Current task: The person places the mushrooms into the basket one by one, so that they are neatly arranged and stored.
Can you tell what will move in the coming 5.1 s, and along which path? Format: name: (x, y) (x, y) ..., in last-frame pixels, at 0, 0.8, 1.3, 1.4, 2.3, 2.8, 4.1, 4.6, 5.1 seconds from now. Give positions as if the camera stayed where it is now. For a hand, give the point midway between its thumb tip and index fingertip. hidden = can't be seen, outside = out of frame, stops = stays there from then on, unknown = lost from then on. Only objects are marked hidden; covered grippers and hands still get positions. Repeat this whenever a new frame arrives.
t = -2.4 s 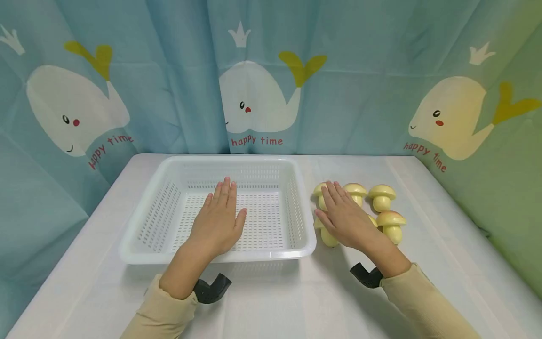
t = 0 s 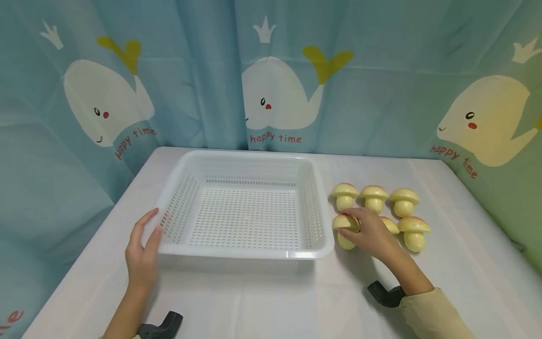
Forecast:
pale yellow toy mushroom: (346, 232) (347, 227) (353, 198) (351, 191) (304, 166) (277, 166) (220, 177) (217, 185) (218, 189)
right hand: (341, 222) (344, 216) (350, 186) (348, 180) (299, 157) (272, 157) (215, 169) (213, 177) (214, 182)

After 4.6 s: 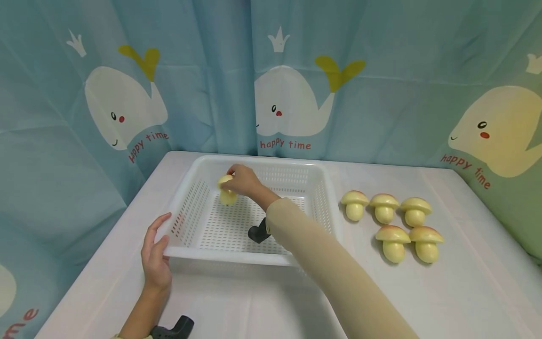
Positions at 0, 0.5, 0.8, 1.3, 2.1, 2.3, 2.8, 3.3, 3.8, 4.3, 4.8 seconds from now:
right hand: (224, 182) (225, 186) (226, 189) (225, 190) (251, 179) (259, 178) (281, 177) (318, 179) (358, 190) (389, 204) (403, 220)

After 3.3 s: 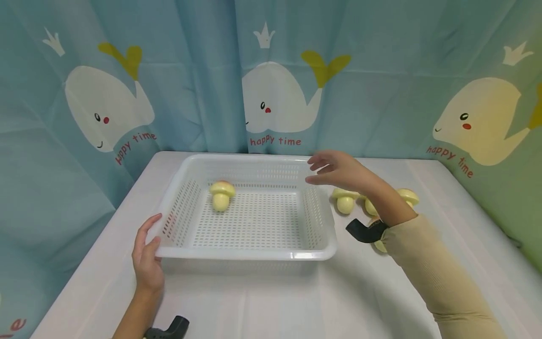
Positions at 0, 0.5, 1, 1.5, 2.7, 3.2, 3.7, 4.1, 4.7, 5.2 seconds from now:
pale yellow toy mushroom: (379, 239) (379, 239) (379, 239) (379, 239) (384, 234) (381, 233) (375, 216) (362, 201) (342, 183) (322, 182)
right hand: (308, 173) (347, 183) (377, 196) (392, 211) (379, 227) (374, 227) (371, 208) (357, 194) (337, 177) (318, 175)

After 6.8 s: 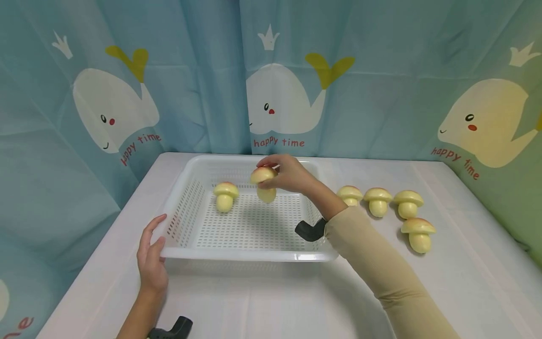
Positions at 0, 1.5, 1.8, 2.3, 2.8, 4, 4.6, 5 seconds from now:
pale yellow toy mushroom: (265, 184) (257, 193) (258, 195) (256, 197) (255, 198) stops
right hand: (257, 178) (251, 187) (252, 189) (250, 191) (249, 192) (300, 176) (330, 177) (348, 180)

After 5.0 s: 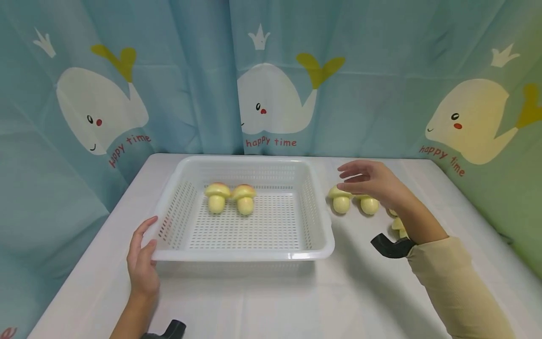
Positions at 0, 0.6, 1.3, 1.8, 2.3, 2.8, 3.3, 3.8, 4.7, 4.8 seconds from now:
pale yellow toy mushroom: (401, 228) (401, 228) (401, 228) (401, 228) (401, 228) (401, 228) (401, 228) (411, 231) (411, 229) (412, 224)
right hand: (339, 179) (366, 183) (392, 192) (411, 198) (426, 204) (427, 211) (419, 216) (409, 222) stops

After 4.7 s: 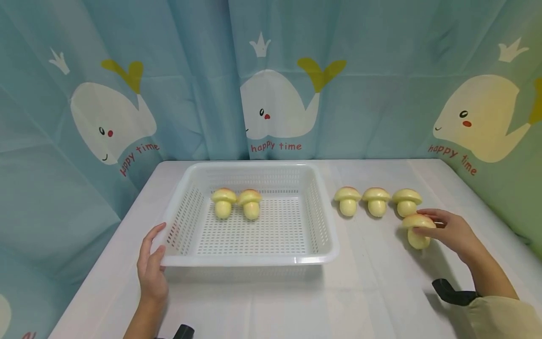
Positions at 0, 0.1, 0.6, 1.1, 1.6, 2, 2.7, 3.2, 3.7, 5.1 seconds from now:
pale yellow toy mushroom: (418, 231) (419, 226) (412, 223) (400, 218) (385, 208) (372, 199) (342, 182) (322, 172) (296, 177) (276, 186)
right hand: (416, 223) (417, 220) (413, 215) (401, 210) (386, 200) (371, 191) (341, 175) (321, 164) (294, 170) (272, 179)

